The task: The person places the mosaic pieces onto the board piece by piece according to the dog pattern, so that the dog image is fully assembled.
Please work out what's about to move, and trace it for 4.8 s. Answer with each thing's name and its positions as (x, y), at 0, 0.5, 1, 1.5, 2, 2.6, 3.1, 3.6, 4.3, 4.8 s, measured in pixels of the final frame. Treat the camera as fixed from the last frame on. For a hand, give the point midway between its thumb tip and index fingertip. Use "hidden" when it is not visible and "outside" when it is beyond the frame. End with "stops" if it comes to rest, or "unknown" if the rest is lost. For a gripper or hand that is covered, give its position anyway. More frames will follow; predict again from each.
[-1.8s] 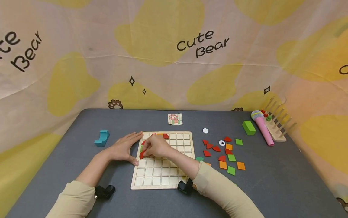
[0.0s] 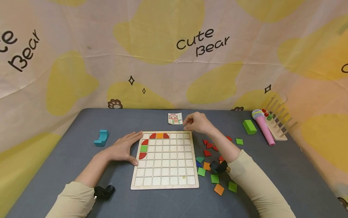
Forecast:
round white eye tile: (206, 130) (206, 130) (205, 130) (205, 128) (193, 131) (179, 130) (160, 136) (152, 141) stops
right hand: (182, 128) (201, 125) (203, 129) (201, 129) (190, 129) (177, 129) (157, 133) (149, 139) stops

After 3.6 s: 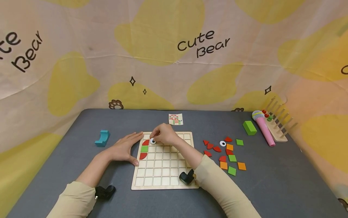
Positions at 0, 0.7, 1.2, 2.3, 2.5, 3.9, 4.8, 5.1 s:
round white eye tile: (222, 144) (222, 144) (222, 144) (222, 144) (222, 144) (202, 135) (173, 131) (168, 136)
right hand: (150, 139) (150, 140) (149, 141) (199, 135) (211, 141) (200, 135) (170, 132) (165, 136)

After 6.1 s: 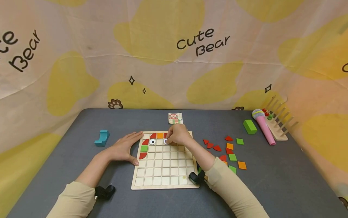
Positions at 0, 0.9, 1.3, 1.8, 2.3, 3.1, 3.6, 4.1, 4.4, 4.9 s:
red triangle tile: (206, 142) (206, 142) (206, 142) (206, 142) (205, 141) (197, 135) (178, 137) (161, 140) stops
right hand: (165, 142) (187, 131) (202, 136) (203, 142) (202, 143) (195, 138) (175, 136) (159, 139) (156, 141) (156, 141)

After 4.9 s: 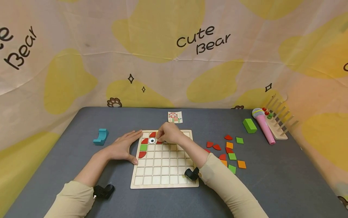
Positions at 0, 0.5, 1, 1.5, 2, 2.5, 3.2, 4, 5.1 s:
red quarter-circle tile: (228, 137) (228, 137) (228, 137) (228, 137) (228, 137) (228, 137) (224, 135) (192, 129) (166, 146)
right hand: (155, 140) (155, 140) (157, 136) (192, 126) (218, 134) (226, 139) (222, 137) (186, 133) (162, 145)

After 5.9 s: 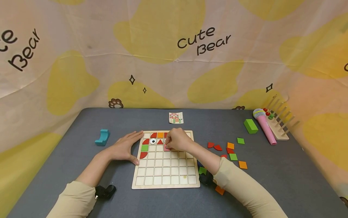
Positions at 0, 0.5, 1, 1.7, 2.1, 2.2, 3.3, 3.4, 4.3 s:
red quarter-circle tile: (210, 145) (210, 145) (210, 145) (210, 145) (210, 145) (210, 145) (191, 144) (187, 146) (166, 154)
right hand: (164, 147) (165, 147) (189, 138) (208, 145) (208, 146) (208, 146) (189, 142) (185, 144) (165, 154)

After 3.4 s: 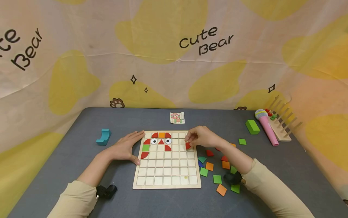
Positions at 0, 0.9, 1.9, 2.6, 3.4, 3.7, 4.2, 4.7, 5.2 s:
red quarter-circle tile: (188, 146) (167, 154) stops
red quarter-circle tile: (217, 150) (217, 150) (217, 150) (217, 150) (217, 150) (218, 148) (216, 146) (194, 139) (168, 140)
right hand: (186, 144) (166, 154) (167, 155) (175, 147) (211, 145) (216, 149) (214, 148) (190, 138) (165, 141)

